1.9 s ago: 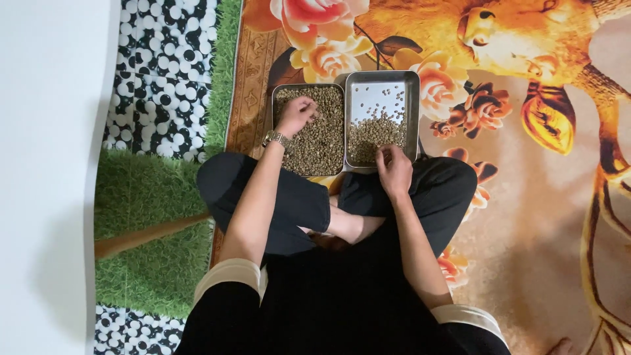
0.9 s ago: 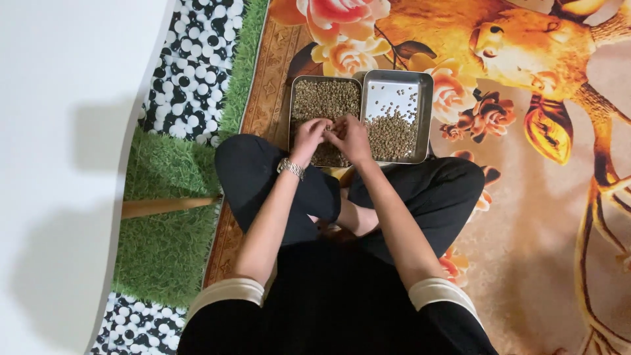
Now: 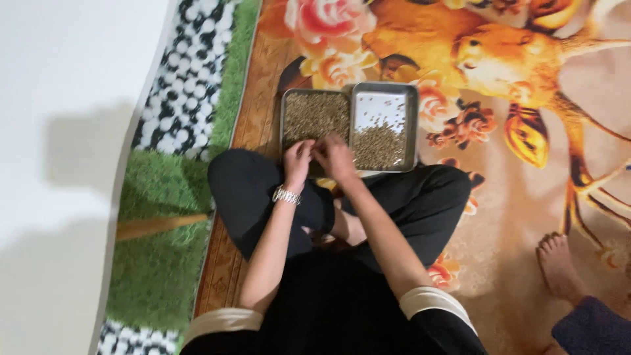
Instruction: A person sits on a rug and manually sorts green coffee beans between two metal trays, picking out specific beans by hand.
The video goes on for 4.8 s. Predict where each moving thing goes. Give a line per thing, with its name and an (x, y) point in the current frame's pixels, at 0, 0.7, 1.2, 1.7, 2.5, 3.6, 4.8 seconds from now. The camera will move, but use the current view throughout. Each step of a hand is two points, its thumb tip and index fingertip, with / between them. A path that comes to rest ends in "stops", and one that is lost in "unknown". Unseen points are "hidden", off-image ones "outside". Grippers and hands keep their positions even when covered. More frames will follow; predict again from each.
left hand: (309, 141)/(313, 141) (312, 141)/(315, 136) (318, 149)/(319, 144) (318, 153)/(319, 149) (317, 157)/(320, 150) (315, 154)/(318, 149) (326, 151)/(329, 155)
right hand: (313, 154)/(319, 148) (325, 154)/(325, 146) (353, 153)/(355, 143) (326, 161)/(327, 156) (324, 163)/(323, 157) (323, 158)/(324, 155) (333, 161)/(332, 156)

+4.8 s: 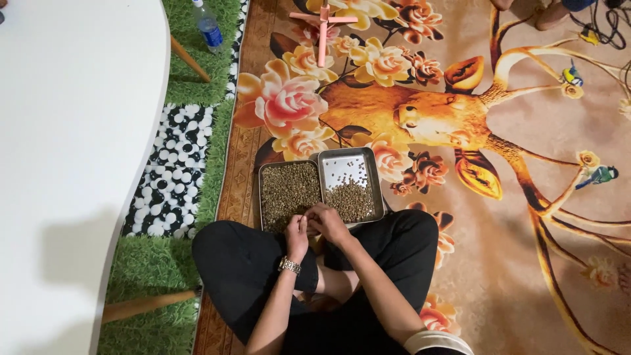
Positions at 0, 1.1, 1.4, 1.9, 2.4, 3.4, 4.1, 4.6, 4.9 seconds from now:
left hand: (303, 216)/(307, 219) (292, 218)/(301, 217) (292, 217)/(301, 216) (292, 218)/(300, 216) (294, 220)/(301, 218) (296, 227)/(297, 224) (297, 227)/(295, 223) (284, 217)/(292, 214) (280, 197)/(293, 197)
right hand: (309, 222)/(307, 217) (300, 228)/(301, 224) (298, 229)/(296, 224) (292, 232)/(287, 225) (293, 231)/(289, 230) (317, 211)/(318, 196) (291, 207)/(285, 198) (289, 199)/(286, 196) (285, 192)/(285, 192)

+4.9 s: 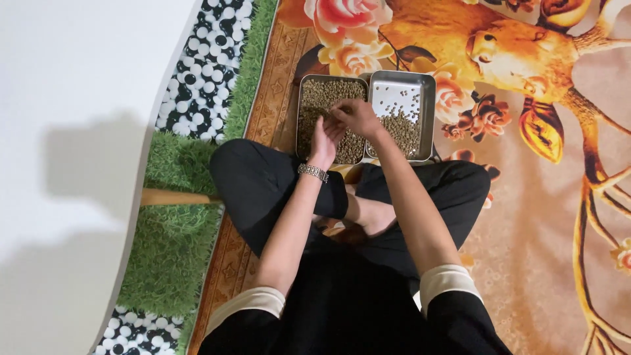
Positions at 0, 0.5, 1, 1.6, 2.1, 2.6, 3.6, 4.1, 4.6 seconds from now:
handful of green coffee beans: (332, 126) (327, 126) (326, 128) (325, 128) (323, 133) (327, 134) (326, 140) stops
left hand: (320, 114)/(333, 116) (316, 118)/(325, 118) (317, 120)/(328, 117) (317, 121)/(329, 115) (315, 124)/(329, 119) (319, 126)/(333, 124) (321, 130)/(330, 127) (315, 126)/(330, 124) (314, 129)/(324, 126)
right hand: (333, 112)/(331, 112) (334, 97)/(324, 99) (341, 112)/(338, 106) (333, 129)/(336, 124) (338, 128)/(341, 124) (365, 146)/(372, 136) (333, 135)/(333, 130) (360, 137)/(369, 132) (324, 137)/(326, 132)

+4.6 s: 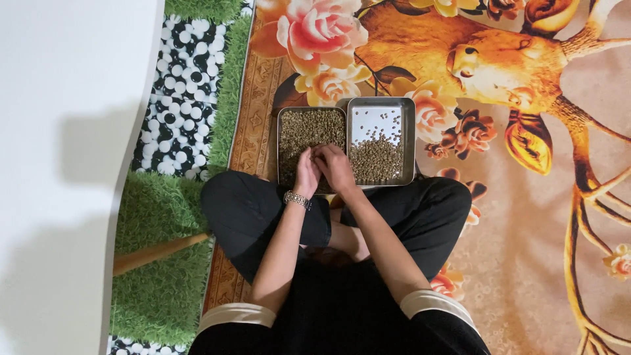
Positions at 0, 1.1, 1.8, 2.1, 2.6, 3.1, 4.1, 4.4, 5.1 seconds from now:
left hand: (307, 149)/(317, 145) (317, 156)/(327, 142) (307, 146)/(325, 138) (307, 146)/(324, 138) (320, 141)/(326, 143) (337, 152)/(331, 143) (318, 143)/(321, 139) (316, 146)/(319, 136) (331, 144)/(327, 137)
right hand: (315, 160)/(316, 156) (370, 161)/(378, 147) (320, 159)/(321, 154) (323, 155)/(325, 152) (379, 163)/(386, 156) (379, 165)/(382, 159) (380, 168)/(382, 166) (383, 166)/(386, 164) (385, 159)/(386, 158)

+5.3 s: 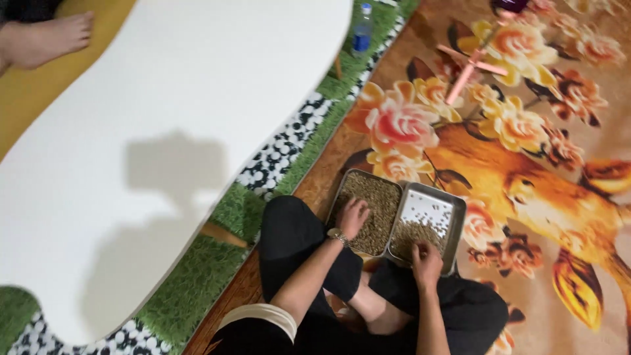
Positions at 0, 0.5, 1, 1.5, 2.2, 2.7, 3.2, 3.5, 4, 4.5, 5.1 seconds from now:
left hand: (370, 208)/(366, 205) (369, 216)/(371, 211) (373, 219)/(373, 214) (371, 228)/(373, 220) (358, 210)/(355, 211) (356, 210)/(354, 210) (360, 213)/(356, 209) (360, 215)/(355, 214) (350, 200)/(348, 211) (368, 218)/(365, 216) (383, 237)/(383, 227)
right hand: (416, 245)/(416, 243) (421, 247)/(423, 245) (403, 237)/(405, 233) (384, 225)/(388, 215) (402, 219)/(408, 222) (373, 222)/(378, 215) (386, 226)/(389, 224) (391, 232)/(395, 227) (359, 226)/(364, 221) (391, 228)/(397, 228) (388, 233)/(388, 237)

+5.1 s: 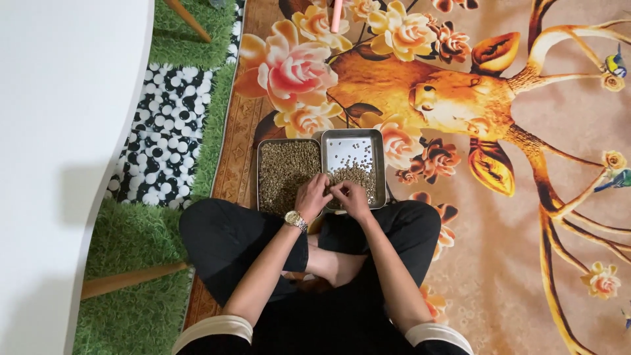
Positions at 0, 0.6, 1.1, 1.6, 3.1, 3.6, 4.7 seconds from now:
left hand: (330, 194)/(326, 185) (305, 180)/(302, 176) (307, 171)/(312, 159) (307, 171)/(305, 166) (331, 194)/(322, 195) (291, 194)/(286, 200) (297, 186)/(292, 177)
right hand: (332, 189)/(334, 192) (347, 190)/(349, 187) (350, 188)/(351, 187) (350, 189)/(350, 188) (350, 191)/(354, 187) (350, 188)/(352, 186) (350, 191)/(352, 191)

